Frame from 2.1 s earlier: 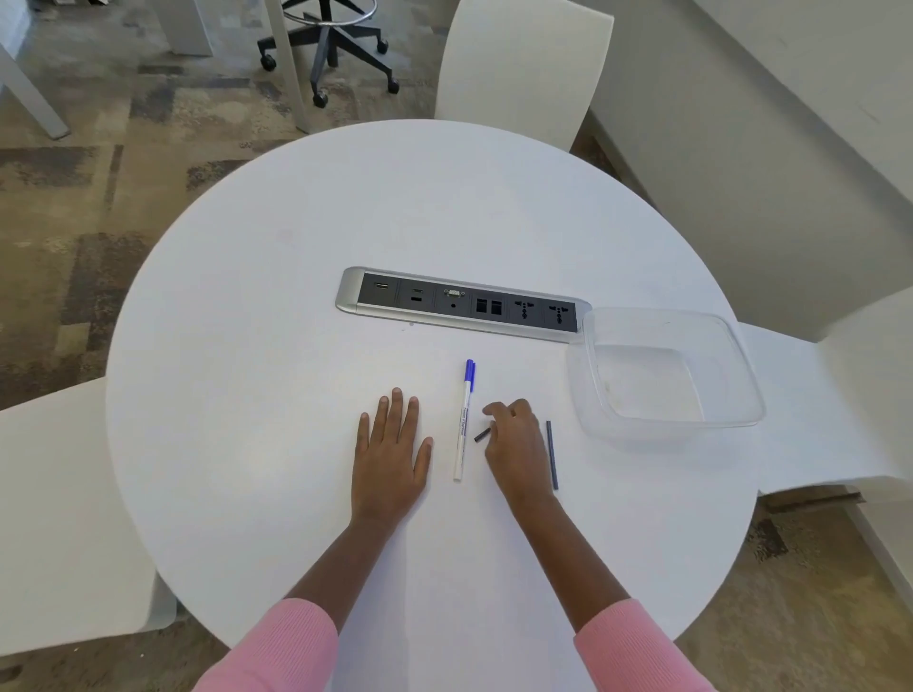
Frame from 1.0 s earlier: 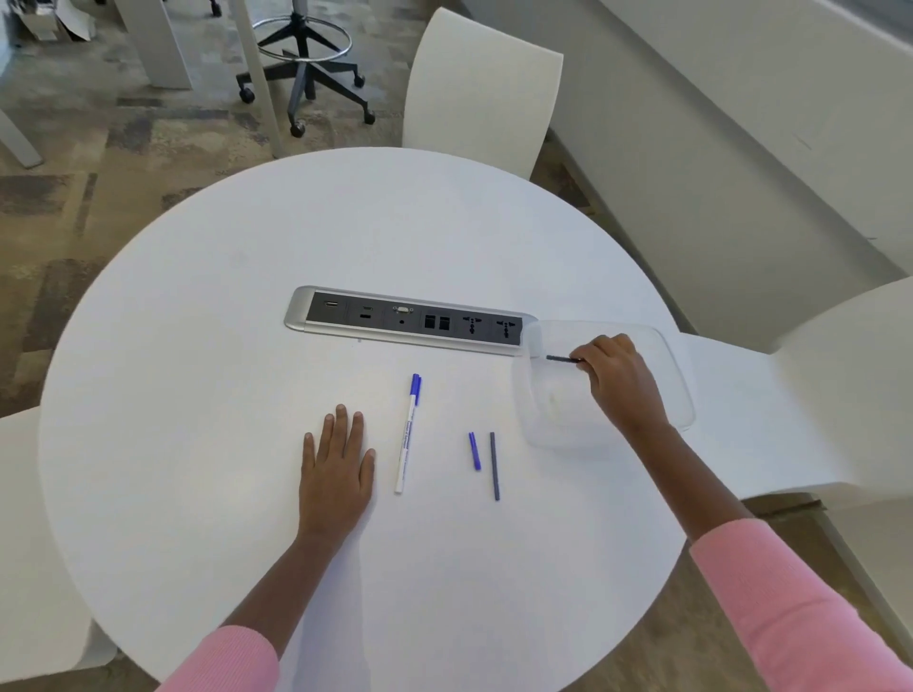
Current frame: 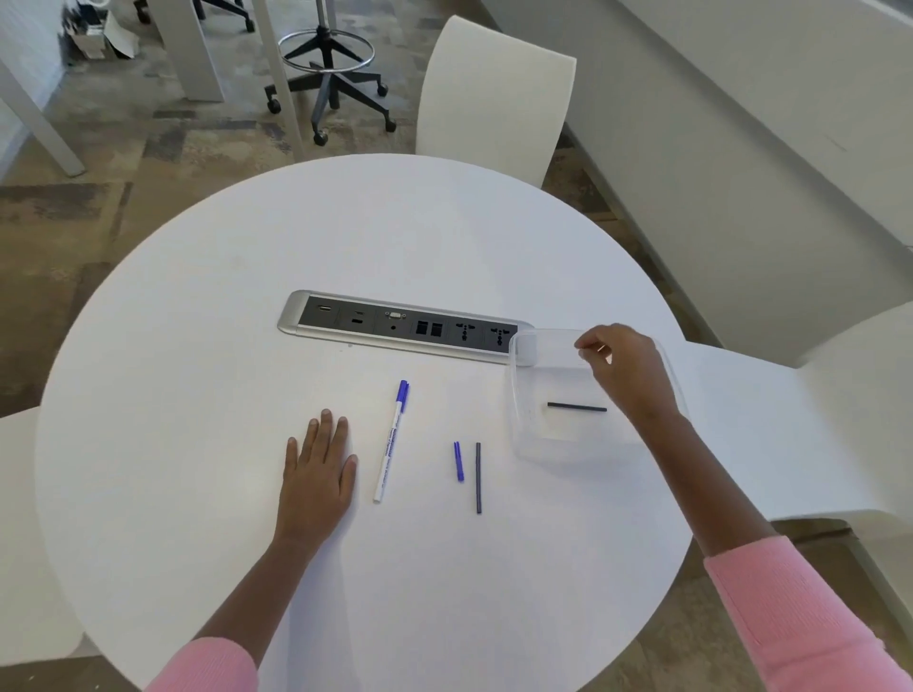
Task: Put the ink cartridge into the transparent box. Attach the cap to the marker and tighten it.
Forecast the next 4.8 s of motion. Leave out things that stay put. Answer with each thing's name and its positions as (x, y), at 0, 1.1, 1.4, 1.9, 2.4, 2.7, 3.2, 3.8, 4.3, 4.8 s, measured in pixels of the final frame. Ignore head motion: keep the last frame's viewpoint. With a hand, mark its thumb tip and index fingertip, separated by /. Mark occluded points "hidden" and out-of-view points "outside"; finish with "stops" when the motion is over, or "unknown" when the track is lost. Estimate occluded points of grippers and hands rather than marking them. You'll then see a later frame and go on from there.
white marker with blue lid: (391, 441) (387, 434) (360, 433) (353, 439) (348, 442) (353, 443) (355, 446) (357, 446) (351, 440) (347, 437)
gray-blue ink cartridge: (478, 478) (478, 478) (478, 478) (478, 473) (450, 434) (445, 430) (440, 428) (427, 434) hidden hidden
small blue end cap: (458, 461) (458, 461) (458, 461) (458, 461) (458, 461) (458, 461) (458, 461) (458, 461) (458, 457) (453, 442)
left hand: (346, 459)/(337, 433) (348, 455)/(352, 448) (368, 436)/(383, 454) (362, 435)/(364, 432) (359, 437)/(362, 436) (360, 438)/(366, 437) (362, 439)/(370, 440) (365, 439)/(372, 440) (362, 431)/(364, 431) (357, 428)/(360, 430)
right hand: (592, 350)/(581, 348) (385, 462)/(391, 448) (379, 457)/(374, 455) (480, 488)/(489, 471) (441, 440)/(431, 434) (435, 433)/(427, 429) (424, 431)/(416, 429) (407, 452)/(412, 422) (454, 465)/(471, 461) (461, 455)/(460, 456)

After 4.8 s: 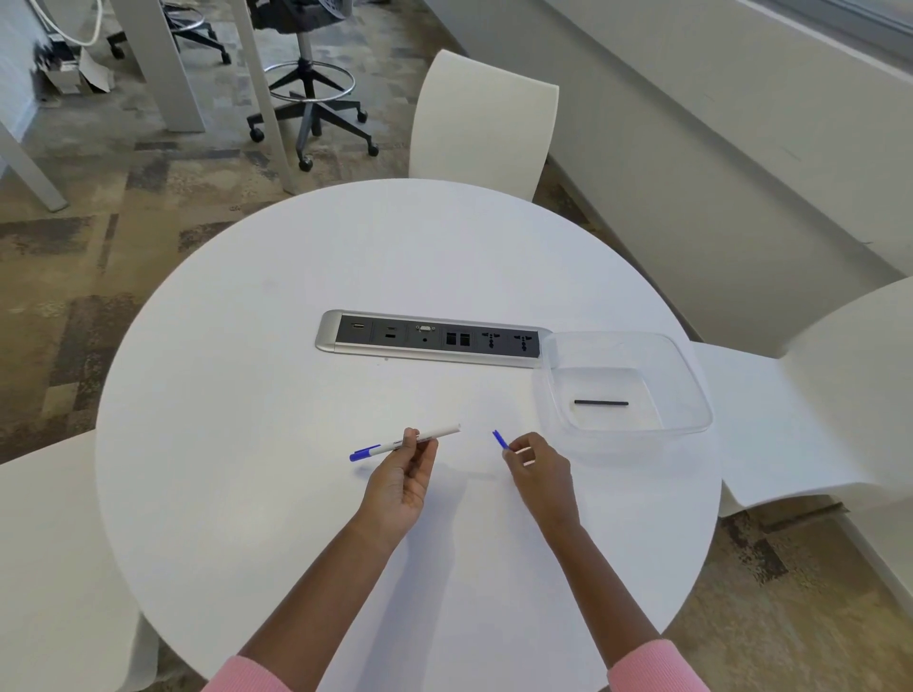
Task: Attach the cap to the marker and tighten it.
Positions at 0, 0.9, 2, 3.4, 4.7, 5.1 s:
white marker with blue lid: (405, 442) (409, 443) (423, 430) stops
small blue end cap: (501, 441) (478, 431) (496, 433) stops
left hand: (417, 433)/(422, 433) (421, 433)/(428, 434) (448, 423)/(453, 422) stops
right hand: (510, 451)/(508, 453) (494, 437)/(490, 431) (503, 433)/(496, 431) (508, 425)/(499, 443) (502, 421)/(498, 457) (497, 433)/(496, 442)

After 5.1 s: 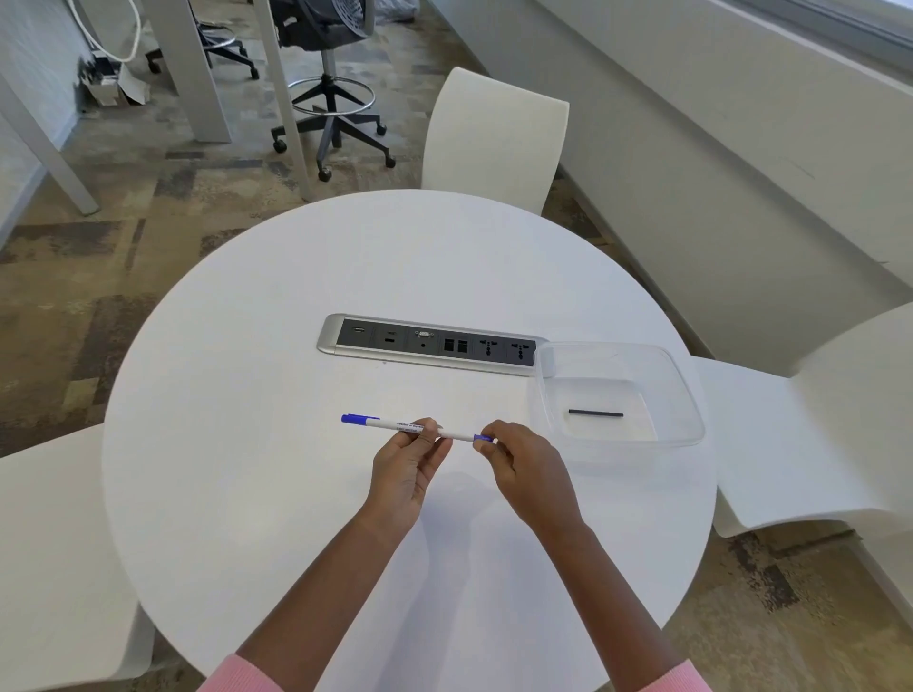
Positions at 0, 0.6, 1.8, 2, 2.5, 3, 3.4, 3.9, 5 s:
white marker with blue lid: (408, 428) (405, 428) (395, 407) (393, 406) (393, 406) (393, 407) (389, 409) (393, 408) (402, 403)
left hand: (434, 424)/(439, 421) (430, 422)/(435, 421) (440, 409)/(443, 405) (436, 409)/(440, 404) (436, 407)/(440, 405) (436, 410)/(440, 409) (433, 411)/(436, 409) (437, 413)/(441, 410) (449, 410)/(451, 409)
right hand: (481, 436)/(481, 445) (478, 440)/(482, 444) (482, 420)/(469, 430) (479, 428)/(471, 432) (485, 414)/(475, 443) (482, 428)/(483, 449) (473, 427)/(468, 445) (478, 424)/(484, 452) (480, 410)/(488, 455)

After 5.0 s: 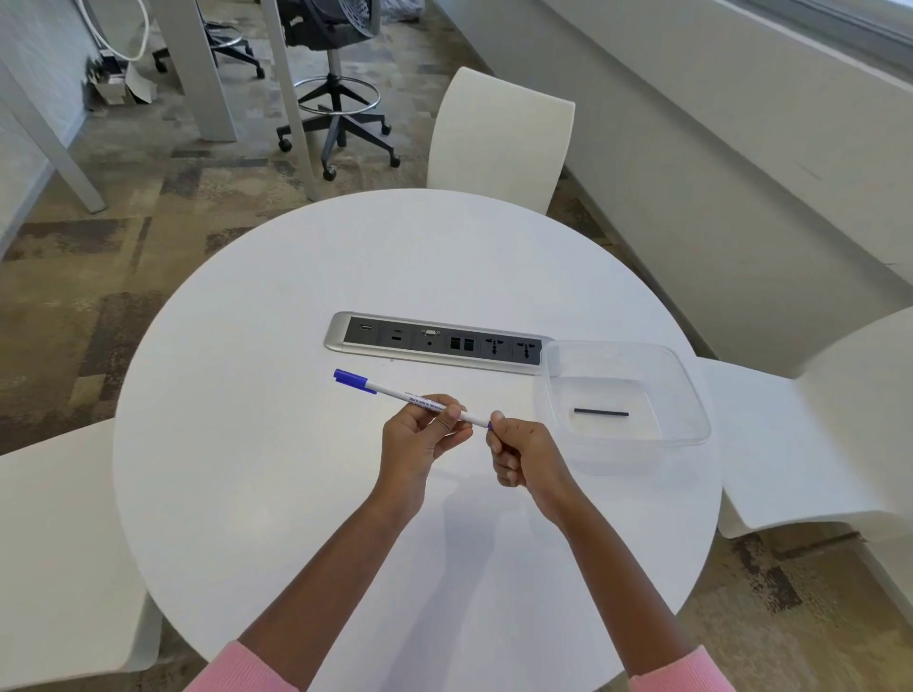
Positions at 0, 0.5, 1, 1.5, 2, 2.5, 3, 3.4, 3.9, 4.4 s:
right hand: (489, 407)/(497, 452) (489, 425)/(483, 428) (484, 422)/(477, 436) (488, 429)/(484, 451) (483, 420)/(478, 431) (489, 430)/(482, 449) (491, 421)/(477, 431) (489, 428)/(488, 453) (494, 424)/(480, 438) (496, 435)/(497, 448)

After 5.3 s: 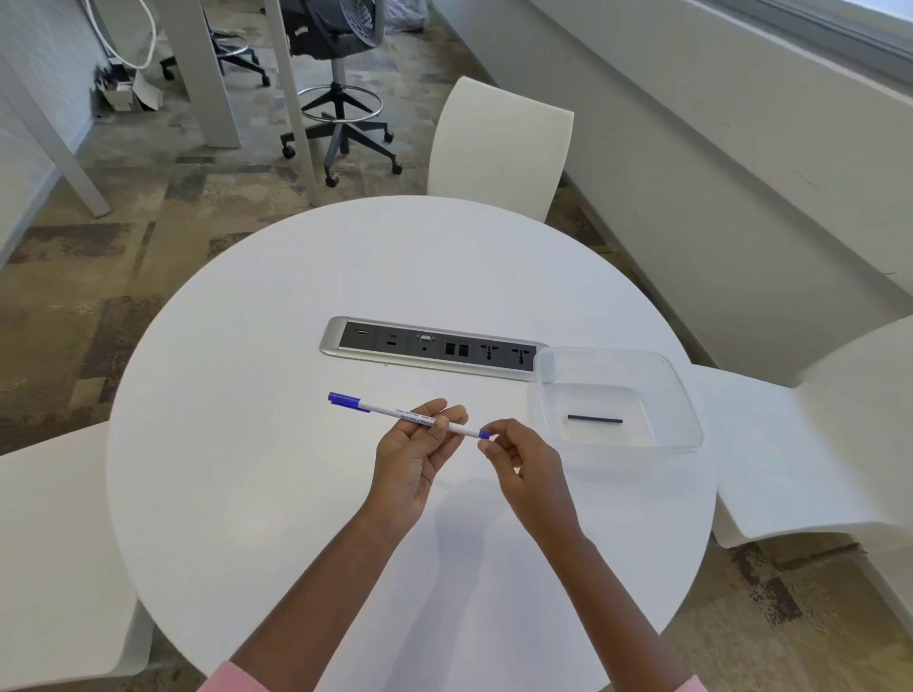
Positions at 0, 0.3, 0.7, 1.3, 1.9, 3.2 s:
white marker with blue lid: (404, 415) (409, 418) (406, 418) (408, 414) (409, 413) (433, 423)
left hand: (443, 417)/(448, 402) (429, 408)/(437, 397) (426, 408)/(432, 403) (433, 409)/(439, 408) (432, 404)/(435, 402) (416, 432)/(421, 423)
right hand: (485, 440)/(478, 438) (492, 433)/(484, 434) (488, 430)/(489, 436) (486, 432)/(478, 455) (488, 429)/(488, 443) (443, 448)/(446, 444)

